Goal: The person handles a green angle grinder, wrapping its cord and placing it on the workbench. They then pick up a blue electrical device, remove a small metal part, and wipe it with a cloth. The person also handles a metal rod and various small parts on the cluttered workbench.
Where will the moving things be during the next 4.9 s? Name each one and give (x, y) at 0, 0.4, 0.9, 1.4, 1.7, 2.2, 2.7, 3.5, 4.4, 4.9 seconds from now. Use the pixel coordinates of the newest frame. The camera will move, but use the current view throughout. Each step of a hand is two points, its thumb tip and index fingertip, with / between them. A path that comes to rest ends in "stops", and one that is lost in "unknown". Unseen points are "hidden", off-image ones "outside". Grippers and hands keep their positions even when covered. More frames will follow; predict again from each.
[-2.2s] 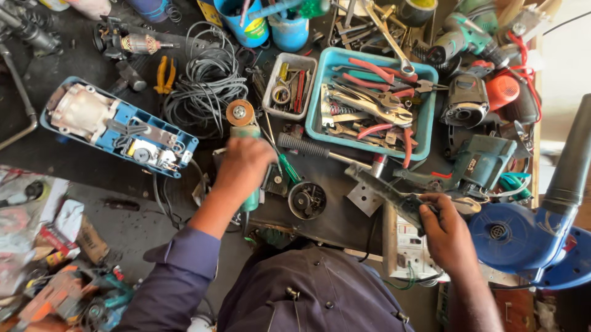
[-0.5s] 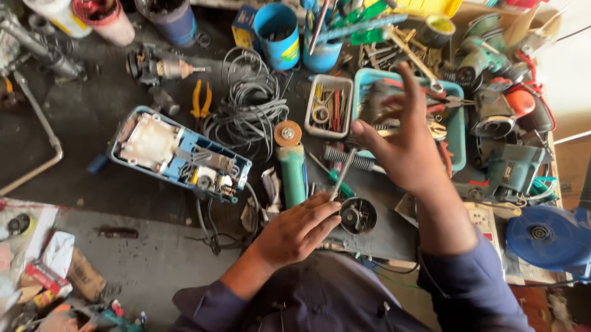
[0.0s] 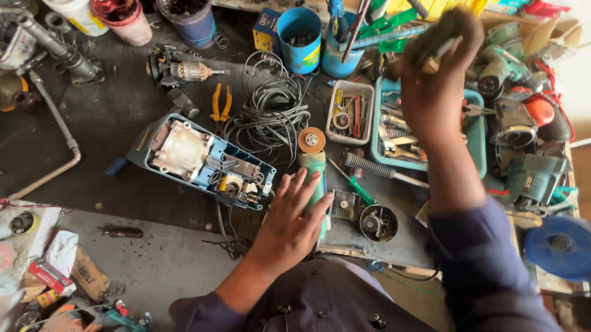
green angle grinder: (313, 175) (313, 175) (313, 175) (313, 175) (313, 175) (313, 175) (313, 175) (313, 175) (325, 186) (334, 235)
green-handled screwdriver: (356, 186) (356, 186) (356, 186) (354, 186) (358, 183) (355, 72) hidden hidden hidden hidden
blue toothbrush: (343, 193) (325, 201) stops
left hand: (320, 217)/(328, 197) (257, 227)/(264, 213) (251, 233)/(258, 221) (272, 239)/(277, 230) (273, 240)/(277, 233) (253, 249)/(252, 244) (228, 245)/(228, 239) (233, 233)/(234, 224) (294, 263)/(306, 244) (332, 293)/(317, 244)
right hand: (401, 67)/(449, 33) outside (369, 52)/(390, 21) (359, 203)/(366, 194) (365, 190)/(372, 183) (360, 80)/(362, 66) (344, 22)/(354, 9) (335, 122)/(345, 130) (322, 208)/(354, 190) (320, 277)/(367, 251)

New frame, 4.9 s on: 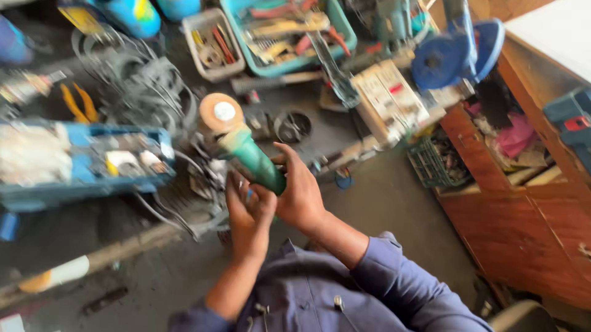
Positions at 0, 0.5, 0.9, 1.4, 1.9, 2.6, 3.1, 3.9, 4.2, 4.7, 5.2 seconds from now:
green angle grinder: (244, 149) (331, 214) (340, 222) (339, 227) (330, 225) (337, 222) (327, 218) (252, 258) (302, 272) (293, 321) (351, 282)
left hand: (269, 196)/(239, 169) (327, 226)/(324, 205) (342, 228)/(342, 211) (344, 229)/(337, 208) (335, 230)/(330, 209) (338, 215)/(334, 196) (345, 220)/(329, 203) (253, 262)/(265, 229) (292, 265)/(327, 272) (296, 308)/outside (206, 317)/(198, 305)
right hand: (256, 192)/(279, 146) (339, 260)/(346, 229) (348, 265)/(353, 238) (353, 274)/(347, 247) (345, 271)/(342, 245) (342, 257)/(336, 231) (358, 242)/(358, 223) (358, 216)/(358, 198) (359, 251)/(313, 229) (336, 326)/(308, 282) (380, 286)/(372, 262)

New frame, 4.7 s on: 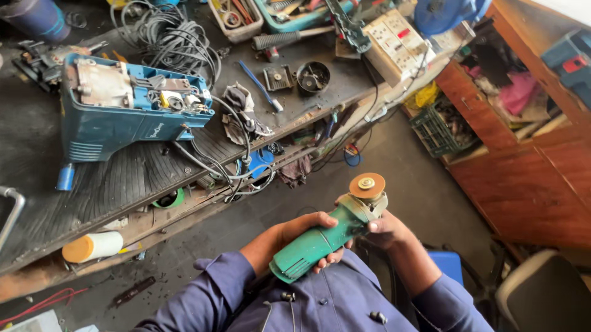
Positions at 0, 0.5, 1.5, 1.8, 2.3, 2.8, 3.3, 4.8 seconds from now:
green angle grinder: (332, 231) (380, 205) (395, 168) (398, 155) (404, 174) (436, 132) (470, 123) (458, 139)
left hand: (334, 220)/(347, 247) (246, 256)/(237, 248) (411, 170)/(406, 172) (454, 179)/(461, 178) (388, 169)/(383, 159) (393, 158)/(395, 155) (435, 215)/(430, 215) (373, 137)/(381, 127)
right hand: (372, 228)/(341, 203) (407, 203)/(397, 190) (412, 172)/(403, 140) (404, 188)/(419, 128) (423, 171)/(426, 126) (433, 147)/(475, 97) (470, 133)/(527, 97) (479, 121)/(497, 79)

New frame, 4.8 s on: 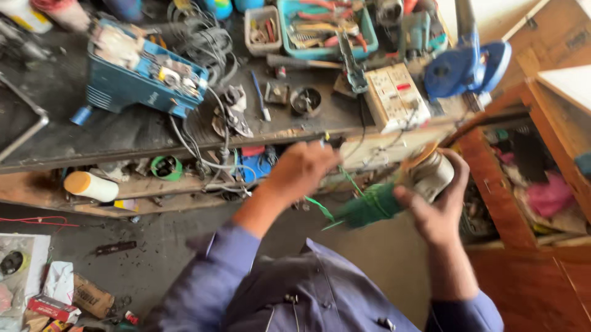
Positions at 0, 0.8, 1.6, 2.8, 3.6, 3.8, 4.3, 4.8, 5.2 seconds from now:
green angle grinder: (392, 194) (400, 210) (455, 180) (345, 180) (356, 229) (353, 229) (390, 198) (427, 0) outside
left hand: (326, 170)/(337, 163) (390, 184)/(390, 182) (339, 187)/(350, 186) (345, 232)/(362, 234) (328, 213)/(326, 204) (364, 201)/(366, 210) (384, 176)/(385, 196) (416, 44)/(396, 3) outside
right hand: (411, 180)/(445, 147) (457, 182)/(436, 157) (438, 181)/(499, 154) (403, 169)/(407, 154) (359, 227)/(421, 221) (401, 240)/(420, 210) (416, 198)/(442, 161) outside (535, 18)/(554, 4)

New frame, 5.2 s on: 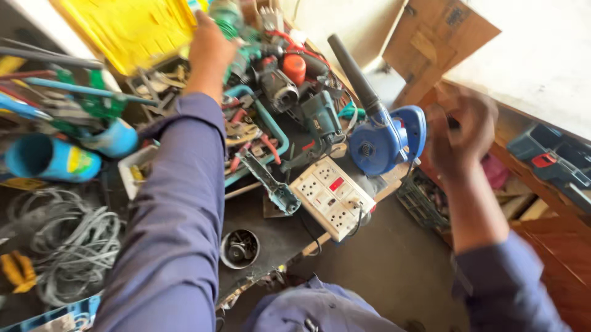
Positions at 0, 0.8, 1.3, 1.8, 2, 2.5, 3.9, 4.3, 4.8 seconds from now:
green angle grinder: (226, 23) (202, 69) (202, 69) (202, 69) (202, 69) (202, 69) hidden hidden hidden
blue open power tool housing: (55, 318) (55, 318) (55, 318) (55, 318) (55, 318) (55, 318) outside outside outside
left hand: (243, 39)/outside (345, 157)/(349, 147) (313, 181)/(321, 176) (318, 176)/(318, 178) (317, 176)/(329, 165) outside outside outside outside
right hand: (438, 113)/(453, 103) (361, 182)/(363, 173) (369, 194)/(367, 184) (370, 196)/(368, 186) (373, 194)/(374, 179) (315, 279)/(311, 273) outside outside outside

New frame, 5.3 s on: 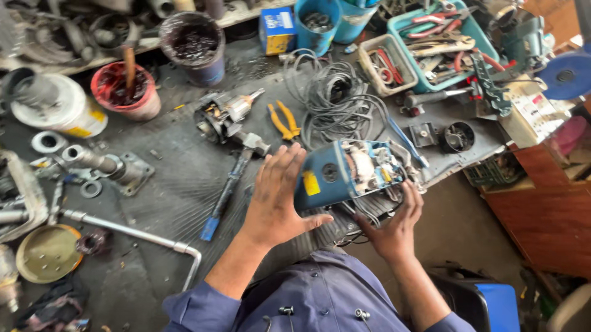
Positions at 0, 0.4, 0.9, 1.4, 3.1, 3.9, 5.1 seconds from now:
blue open power tool housing: (344, 175) (348, 184) (343, 196) (338, 180) (318, 173) stops
yellow-handled pliers: (286, 126) (286, 126) (277, 120) (296, 113) (432, 42) stops
L-shaped metal socket wrench rod: (166, 242) (166, 242) (166, 242) (166, 242) hidden (455, 266) outside
left hand: (329, 220)/(300, 153) (339, 216)/(310, 156) (346, 232)/(298, 175) (341, 215)/(288, 166) (275, 217)/(259, 213) (421, 317)/(420, 304) outside
right hand: (357, 216)/(405, 185) (415, 162)/(434, 142) (297, 136)/(280, 138) (306, 108)/(295, 106) (446, 146)/(455, 133) (561, 323)/outside (580, 279)/outside

